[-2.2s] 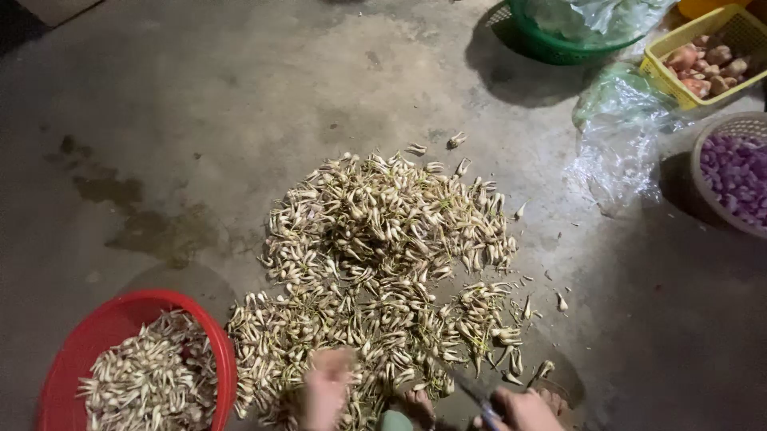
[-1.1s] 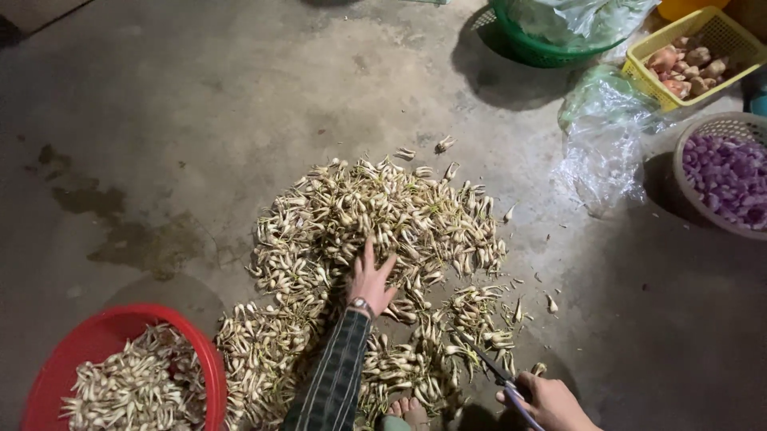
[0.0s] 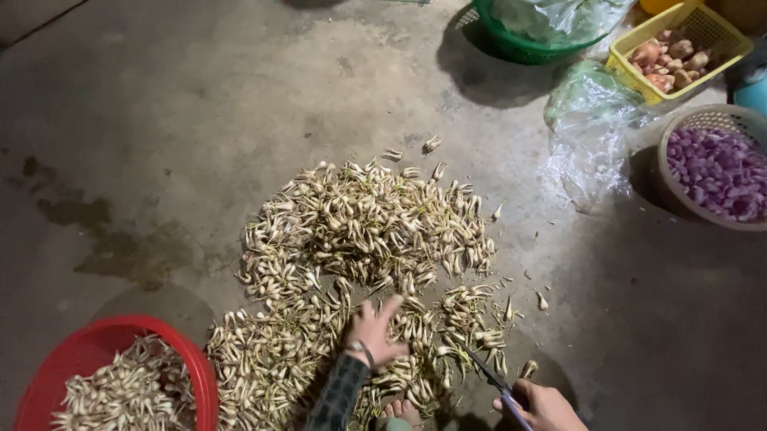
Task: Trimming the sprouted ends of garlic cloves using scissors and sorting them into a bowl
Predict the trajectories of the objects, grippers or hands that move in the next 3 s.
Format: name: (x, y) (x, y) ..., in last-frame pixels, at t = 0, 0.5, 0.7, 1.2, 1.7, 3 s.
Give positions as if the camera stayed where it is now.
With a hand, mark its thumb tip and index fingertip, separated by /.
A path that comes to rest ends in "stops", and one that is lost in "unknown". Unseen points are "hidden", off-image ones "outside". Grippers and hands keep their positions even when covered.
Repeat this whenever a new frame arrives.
handful of garlic cloves: (376, 321) (343, 343) (360, 345) hidden hidden hidden
left hand: (409, 353)/(401, 294) (352, 348)/(346, 331) (352, 336)/(362, 342) (365, 368)/(366, 372) (376, 341)/(376, 337) (399, 326)/(399, 318)

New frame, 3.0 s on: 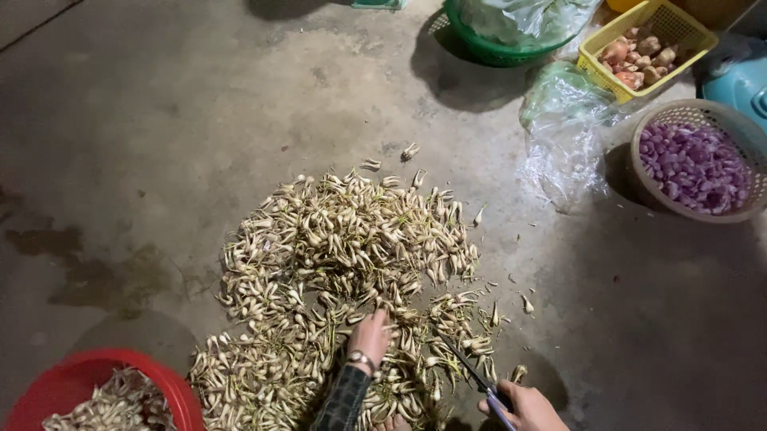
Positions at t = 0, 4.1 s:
left hand: (389, 331)/(388, 323) (321, 324)/(303, 302)
right hand: (483, 407)/(500, 406) (501, 411)/(492, 395)

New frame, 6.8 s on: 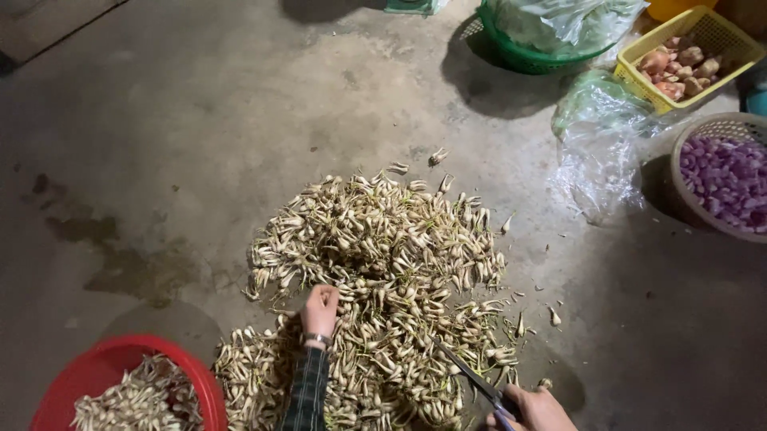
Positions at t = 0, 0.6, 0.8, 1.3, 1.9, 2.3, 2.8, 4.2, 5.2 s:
purple-handled scissors: (487, 390) (488, 394) (480, 398) (465, 396) (493, 387) (498, 392) (482, 398) (490, 396) (490, 395)
sprouted garlic clove: hidden (353, 310) (366, 338) (409, 362) hidden hidden hidden hidden hidden
left hand: (339, 293)/(335, 290) (360, 323)/(356, 313) (364, 334)/(364, 320) (414, 375)/(413, 357) (375, 310)/(377, 298) (410, 301)/(407, 292) (401, 337)/(407, 332) (386, 336)/(388, 328) (391, 334)/(387, 338)
right hand: (487, 422)/(511, 414) (502, 415)/(498, 409) (480, 422)/(497, 417) (464, 423)/(485, 411) (493, 415)/(513, 414) (495, 416)/(514, 415) (486, 427)/(500, 418) (491, 418)/(507, 421) (490, 418)/(509, 413)

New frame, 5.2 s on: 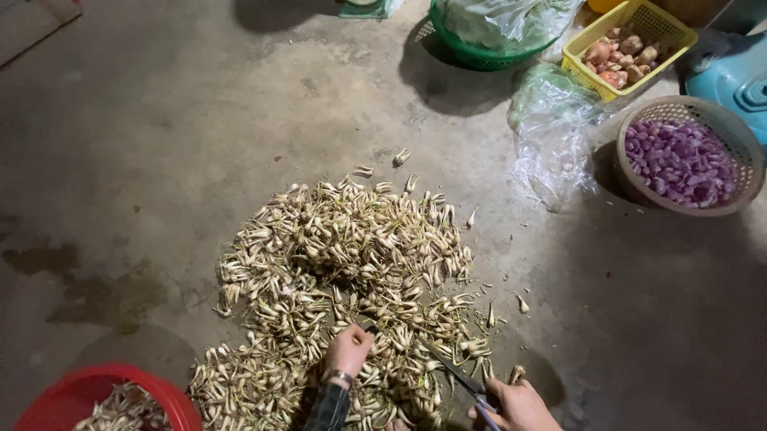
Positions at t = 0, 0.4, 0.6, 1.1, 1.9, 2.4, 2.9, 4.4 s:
purple-handled scissors: (471, 388) (471, 386) (465, 385) (460, 395) (476, 384) (477, 390) (450, 386) (448, 391)
sprouted garlic clove: (368, 334) (380, 334) (391, 353) (399, 368) hidden hidden hidden hidden
sprouted garlic clove: hidden hidden hidden hidden hidden (300, 291) (384, 362) (386, 362)
left hand: (371, 337)/(367, 341) (396, 338)/(386, 330) (402, 362)/(405, 344) (410, 384)/(412, 381) (160, 399)/(161, 393) (307, 299)/(305, 290) (383, 369)/(390, 353) (395, 373)/(394, 364)
right hand: (473, 411)/(490, 403) (474, 412)/(494, 405) (472, 414)/(487, 393) (467, 424)/(488, 412) (479, 414)/(492, 397) (479, 415)/(492, 400) (455, 414)/(468, 396) (449, 420)/(466, 406)

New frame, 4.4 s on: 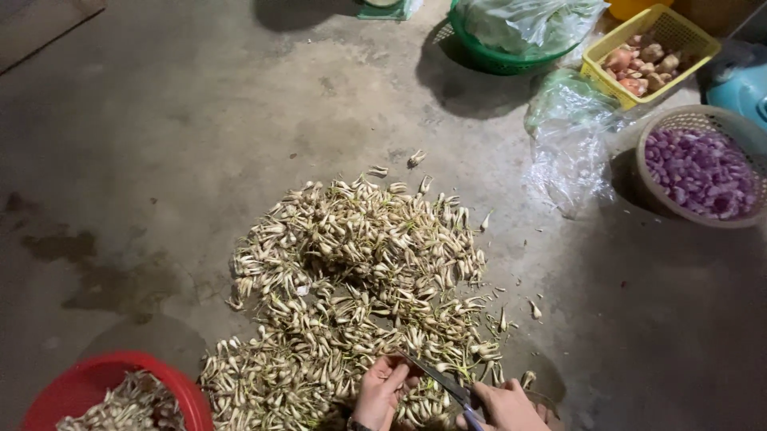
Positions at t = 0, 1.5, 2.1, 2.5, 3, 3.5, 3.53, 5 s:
purple-handled scissors: (457, 391) (462, 393) (465, 392) (482, 391) (467, 398) (454, 402) stops
sprouted garlic clove: hidden (370, 350) (386, 366) hidden hidden hidden hidden hidden
sprouted garlic clove: hidden hidden hidden (314, 307) (341, 346) (388, 377) stops
left hand: (405, 371)/(404, 362) (371, 355)/(375, 349) (386, 359)/(395, 360) (319, 322)/(323, 318) (344, 346)/(342, 348) (397, 385)/(400, 377) (398, 384)/(400, 376) (393, 392)/(390, 366)
right hand: (457, 420)/(475, 408) (469, 417)/(482, 403) (469, 419)/(487, 414) (486, 411)/(503, 410) (470, 425)/(487, 413) outside/(478, 412) stops

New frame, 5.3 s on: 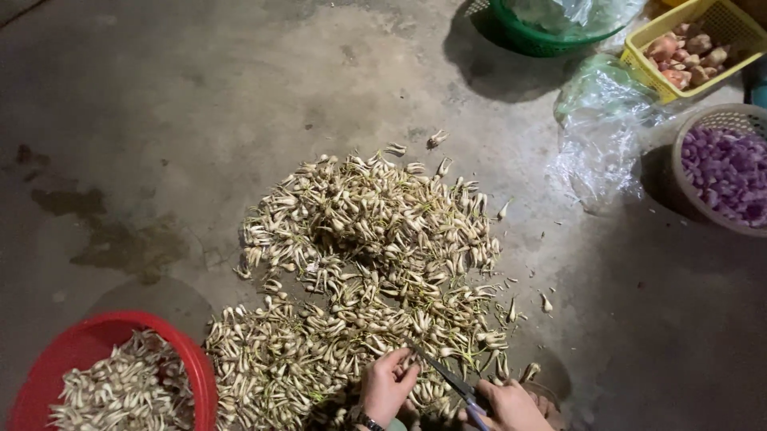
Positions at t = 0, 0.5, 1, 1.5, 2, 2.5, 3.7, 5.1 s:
purple-handled scissors: (463, 390) (484, 382) (477, 382) (459, 384) (495, 380) (493, 379) (484, 385) (485, 387)
sprouted garlic clove: hidden hidden (337, 318) (405, 360) hidden hidden hidden hidden
sprouted garlic clove: hidden hidden hidden hidden hidden (410, 322) (422, 345) (427, 357)
left hand: (412, 367)/(407, 352) (319, 312)/(316, 308) (347, 322)/(339, 319) (415, 374)/(415, 361) (347, 310)/(346, 289) (416, 322)/(418, 316) (432, 359)/(435, 344) (437, 367)/(439, 357)
right hand: (464, 414)/(483, 404) (484, 404)/(496, 396) (480, 410)/(499, 403) (460, 415)/(481, 399) (489, 402)/(513, 405) (491, 402)/(515, 407) (486, 413)/(495, 390) (486, 415)/(497, 396)

